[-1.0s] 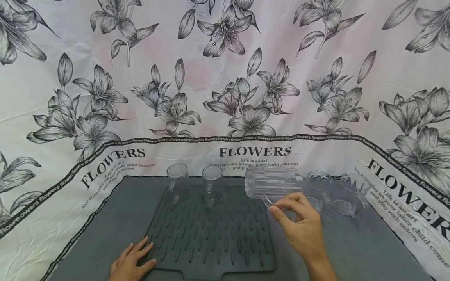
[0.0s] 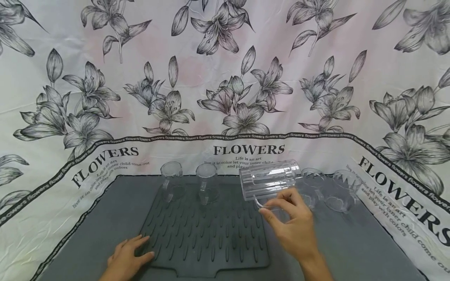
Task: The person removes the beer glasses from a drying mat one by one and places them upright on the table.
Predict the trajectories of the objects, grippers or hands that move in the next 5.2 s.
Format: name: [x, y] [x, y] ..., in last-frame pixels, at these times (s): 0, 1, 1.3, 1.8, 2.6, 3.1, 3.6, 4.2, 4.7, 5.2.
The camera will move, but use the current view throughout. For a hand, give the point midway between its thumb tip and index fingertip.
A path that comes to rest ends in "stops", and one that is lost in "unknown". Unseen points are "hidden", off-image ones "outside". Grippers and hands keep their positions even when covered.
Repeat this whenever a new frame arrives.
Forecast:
clear beer mug: [269, 180] [254, 187] [247, 191] [235, 195] [230, 196] [237, 199] [235, 199] [240, 203] [257, 203] [269, 201]
left hand: [159, 243] [218, 199] [220, 198] [219, 201] [217, 203] [228, 211] [233, 214] [233, 218] [199, 218] [170, 228]
right hand: [265, 209] [254, 217] [248, 220] [239, 228] [251, 208] [254, 210] [245, 217] [253, 223] [271, 223] [282, 223]

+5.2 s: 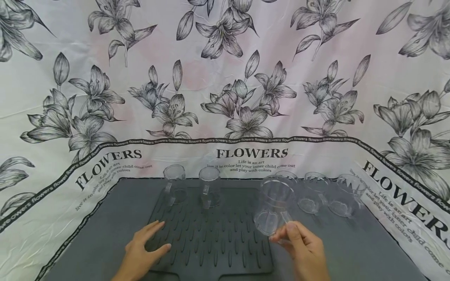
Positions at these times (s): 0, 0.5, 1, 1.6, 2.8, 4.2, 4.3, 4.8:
clear beer mug: [274, 205] [287, 209] [294, 216] [294, 222] [295, 228] stops
left hand: [172, 231] [157, 244] [157, 250] stops
right hand: [287, 228] [299, 231] [305, 236] [303, 241] [305, 246] [288, 221] [278, 212] [246, 186]

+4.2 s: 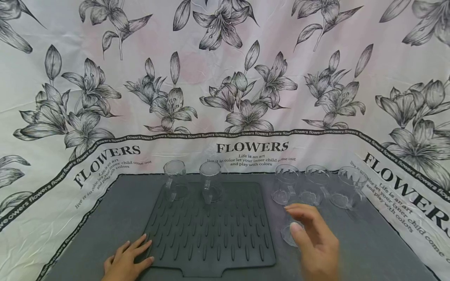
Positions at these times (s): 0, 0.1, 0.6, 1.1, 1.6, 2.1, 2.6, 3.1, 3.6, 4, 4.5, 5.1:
clear beer mug: [211, 182] [211, 182] [211, 182] [211, 182] [211, 182] [211, 182] [211, 182] [210, 180] [212, 180] [218, 182] [226, 183] [251, 184]
right hand: [293, 216] [283, 208] [249, 182] [235, 179] [225, 185] [219, 187] [211, 188] [206, 189] [210, 193] [216, 195] [224, 199] [244, 208]

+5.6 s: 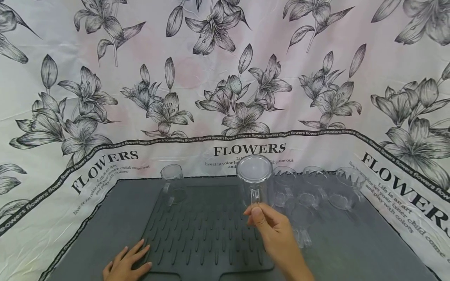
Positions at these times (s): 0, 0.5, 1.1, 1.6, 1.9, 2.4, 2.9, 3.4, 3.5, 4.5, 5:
clear beer mug: [254, 182] [266, 178] [261, 184] [261, 189] [259, 192] [253, 197] [243, 202] [237, 207] [237, 208] [226, 204] [227, 209]
right hand: [252, 210] [266, 205] [256, 213] [254, 220] [252, 223] [245, 230] [238, 237] [234, 245] [233, 245] [253, 223] [257, 221]

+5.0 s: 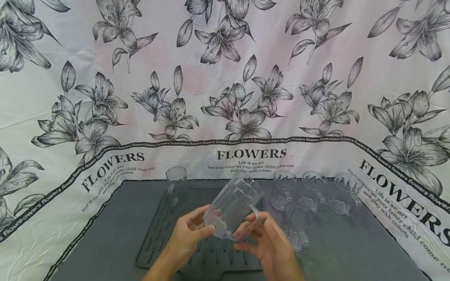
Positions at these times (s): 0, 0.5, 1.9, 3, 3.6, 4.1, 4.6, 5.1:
clear beer mug: [231, 206] [234, 208] [266, 197] [301, 189] [335, 188] [348, 195] [341, 208] [335, 221]
left hand: [219, 214] [224, 220] [171, 234] [161, 253] stops
right hand: [259, 218] [251, 223] [286, 220] [320, 216] [351, 214] [363, 220] [355, 230] [349, 239]

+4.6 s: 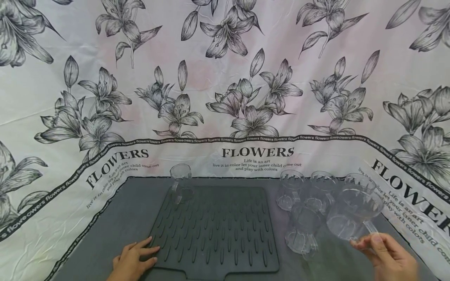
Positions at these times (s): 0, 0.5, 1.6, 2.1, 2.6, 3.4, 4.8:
clear beer mug: [354, 212] [345, 224] [341, 229] stops
right hand: [369, 236] [360, 244] [355, 247] [370, 242] unknown

